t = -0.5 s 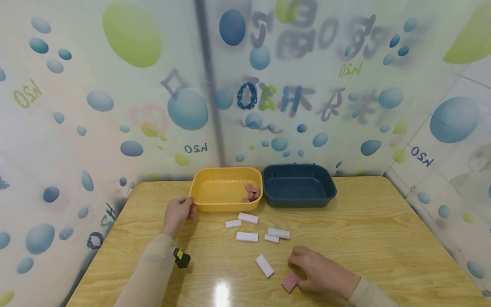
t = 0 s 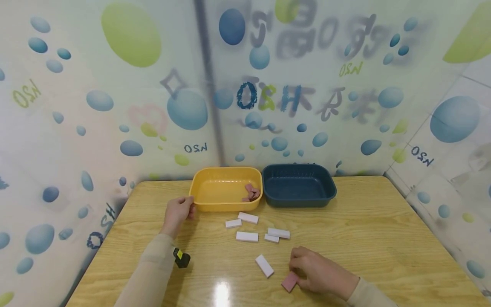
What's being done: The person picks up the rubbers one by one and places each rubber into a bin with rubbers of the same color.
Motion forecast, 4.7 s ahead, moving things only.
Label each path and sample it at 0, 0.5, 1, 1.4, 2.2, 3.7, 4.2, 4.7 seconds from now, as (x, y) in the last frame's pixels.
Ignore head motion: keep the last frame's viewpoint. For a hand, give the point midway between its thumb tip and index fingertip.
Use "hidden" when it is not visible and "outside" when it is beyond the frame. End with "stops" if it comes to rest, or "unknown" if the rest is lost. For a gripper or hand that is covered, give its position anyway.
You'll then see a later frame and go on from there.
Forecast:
pink rubber: (290, 281) (287, 276) (283, 257) (281, 248) (272, 222) (257, 198) (254, 196) (251, 196)
right hand: (291, 278) (286, 274) (283, 256) (280, 247) (274, 223) (258, 199) (253, 198) (250, 198)

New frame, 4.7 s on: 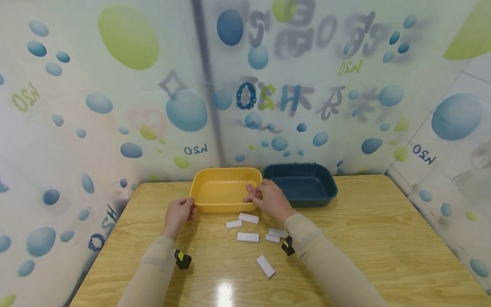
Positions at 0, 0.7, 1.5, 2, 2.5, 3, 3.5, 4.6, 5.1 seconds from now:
left hand: (190, 202) (190, 202) (190, 202) (190, 205) (190, 205) (190, 205) (190, 206) (215, 222) (223, 229)
right hand: (250, 199) (247, 195) (251, 192) (267, 199) (284, 206) (307, 203) (332, 192) (330, 195) (330, 196)

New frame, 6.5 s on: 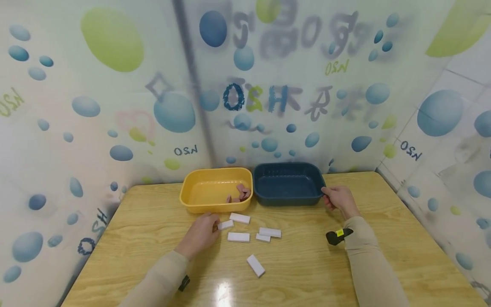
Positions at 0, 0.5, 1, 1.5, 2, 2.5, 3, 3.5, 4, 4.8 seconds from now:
small white rubber: (225, 225) (225, 225) (224, 225) (226, 224) (232, 216) (241, 208) (249, 201) (260, 196) (265, 192) hidden
left hand: (215, 230) (215, 229) (214, 230) (217, 229) (222, 222) (231, 212) (239, 205) (250, 200) (257, 196) (260, 194)

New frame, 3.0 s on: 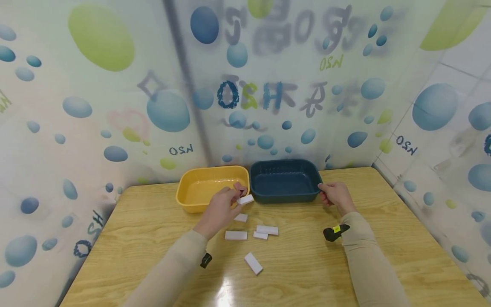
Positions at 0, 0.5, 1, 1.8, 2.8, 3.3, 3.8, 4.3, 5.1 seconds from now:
small white rubber: (245, 200) (256, 194) (262, 190) hidden hidden hidden hidden hidden hidden
left hand: (235, 204) (246, 198) (254, 195) (257, 192) (248, 203) (248, 216) (250, 225) (251, 232) (253, 230)

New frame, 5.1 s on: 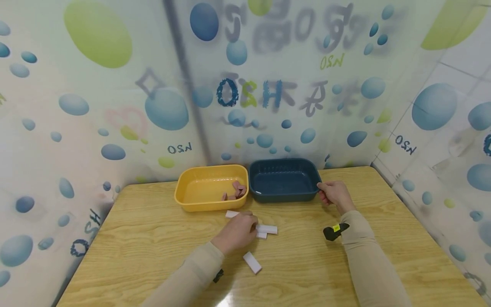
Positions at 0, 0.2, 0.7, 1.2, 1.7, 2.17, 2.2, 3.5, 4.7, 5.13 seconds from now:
white rubber: (266, 229) (266, 229) (266, 229) (266, 225) (267, 216) (269, 208) (269, 207) (267, 192) (265, 187) (261, 189)
left hand: (252, 230) (252, 229) (252, 229) (252, 225) (254, 217) (256, 210) (256, 209) (254, 196) (258, 189) (258, 185)

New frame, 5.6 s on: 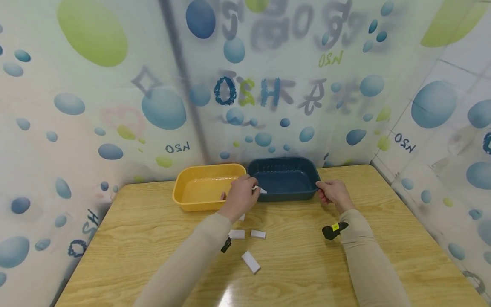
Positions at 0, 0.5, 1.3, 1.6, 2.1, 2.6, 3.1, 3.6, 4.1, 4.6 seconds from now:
left hand: (255, 189) (254, 198) (248, 210) (244, 216) (238, 225) (227, 230) (222, 235) (222, 236) (223, 236) (228, 231)

